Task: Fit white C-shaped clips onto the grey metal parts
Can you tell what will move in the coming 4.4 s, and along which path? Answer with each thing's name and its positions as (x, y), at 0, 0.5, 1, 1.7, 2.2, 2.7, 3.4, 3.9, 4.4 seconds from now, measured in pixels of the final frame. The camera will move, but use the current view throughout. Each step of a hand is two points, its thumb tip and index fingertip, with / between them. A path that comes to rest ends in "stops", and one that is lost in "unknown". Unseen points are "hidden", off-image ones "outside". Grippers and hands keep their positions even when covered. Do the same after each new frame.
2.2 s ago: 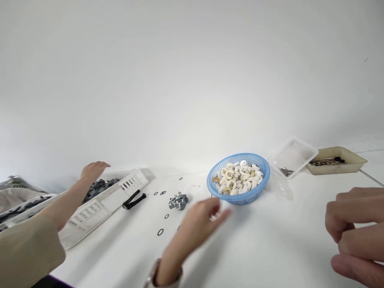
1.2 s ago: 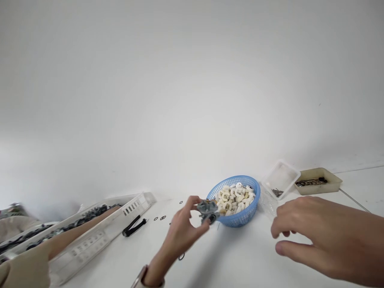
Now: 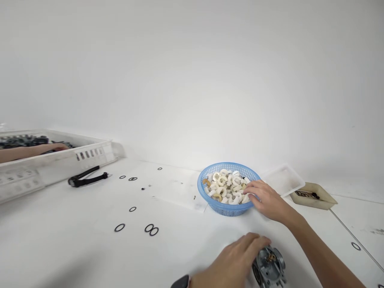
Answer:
white C-shaped clip: hidden (235, 192) (267, 242) (265, 243) (269, 249) (267, 256) stops
left hand: outside/(273, 243) (267, 279)/(273, 247) (264, 264)/(262, 239) (260, 234)/(255, 250) (256, 237)/(257, 240) (263, 269)/(265, 249) (267, 269)/(268, 250) (268, 276)/(267, 250) (270, 278)/(267, 250)
right hand: (252, 194)/(242, 196) (239, 195)/(238, 195) (271, 242)/(277, 252) (272, 256)/(256, 240) (273, 267)/(272, 253) (286, 278)/(269, 238) (292, 206)/(288, 201) (271, 192)/(272, 188) (270, 190)/(271, 187)

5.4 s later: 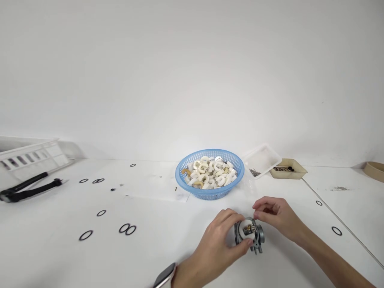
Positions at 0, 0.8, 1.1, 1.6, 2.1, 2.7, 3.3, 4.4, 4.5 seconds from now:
grey metal carburetor body: (251, 235) (257, 234) (259, 234) (259, 234) (259, 234) (259, 234) (258, 234) stops
left hand: (248, 240)/(248, 224) (249, 236)/(250, 225) (249, 235)/(251, 224) (249, 235)/(251, 224) (249, 235)/(252, 223) (249, 236)/(252, 224) (249, 236)/(252, 224) (231, 214)/(235, 213) (227, 212)/(231, 212)
right hand: (255, 209)/(253, 208) (256, 217)/(250, 219) (259, 220)/(253, 221) (265, 229)/(253, 216) (264, 239)/(251, 226) (262, 238)/(251, 229) (263, 238)/(250, 227) (256, 258)/(241, 216) (254, 253)/(241, 213)

